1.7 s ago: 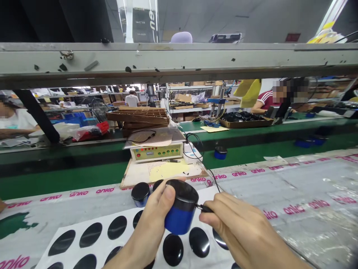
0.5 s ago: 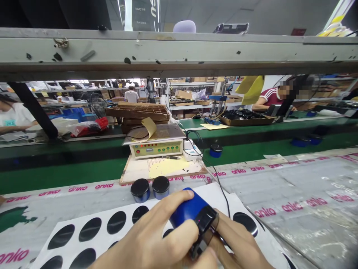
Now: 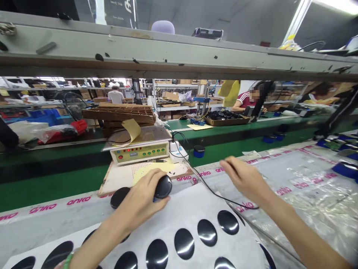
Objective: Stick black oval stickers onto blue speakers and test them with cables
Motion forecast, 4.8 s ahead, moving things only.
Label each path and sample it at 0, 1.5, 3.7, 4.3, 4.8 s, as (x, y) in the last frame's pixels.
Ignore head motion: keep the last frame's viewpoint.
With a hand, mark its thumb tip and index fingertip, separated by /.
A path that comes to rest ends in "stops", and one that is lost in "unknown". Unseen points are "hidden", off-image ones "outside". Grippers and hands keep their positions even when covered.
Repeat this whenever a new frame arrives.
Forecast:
blue speaker with black top: (120, 199) (120, 199) (119, 203) outside outside
blue speaker with black top: (199, 151) (152, 215) (176, 182) stops
black test cable: (210, 188) (205, 175) (211, 194) stops
left hand: (164, 196)/(167, 177) (149, 199)/(152, 190) (130, 205)/(131, 177) outside/(145, 238) outside/(148, 243)
right hand: (218, 163)/(219, 171) (198, 218)/(176, 208) unknown

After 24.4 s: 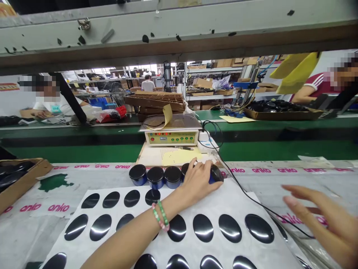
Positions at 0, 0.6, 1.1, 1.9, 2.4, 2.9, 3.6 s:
blue speaker with black top: (156, 178) (154, 176) (161, 226) (184, 242) (179, 243) stops
blue speaker with black top: (215, 175) (204, 174) (213, 173) stops
black oval sticker: (211, 263) (211, 263) (211, 263) (211, 263) outside (196, 241) (182, 240)
left hand: (223, 183)/(214, 165) (163, 179)/(164, 167) (172, 242)/(158, 190) (178, 258)/(180, 216) (181, 253)/(178, 218) (190, 268)/(179, 218) (189, 265)/(177, 219)

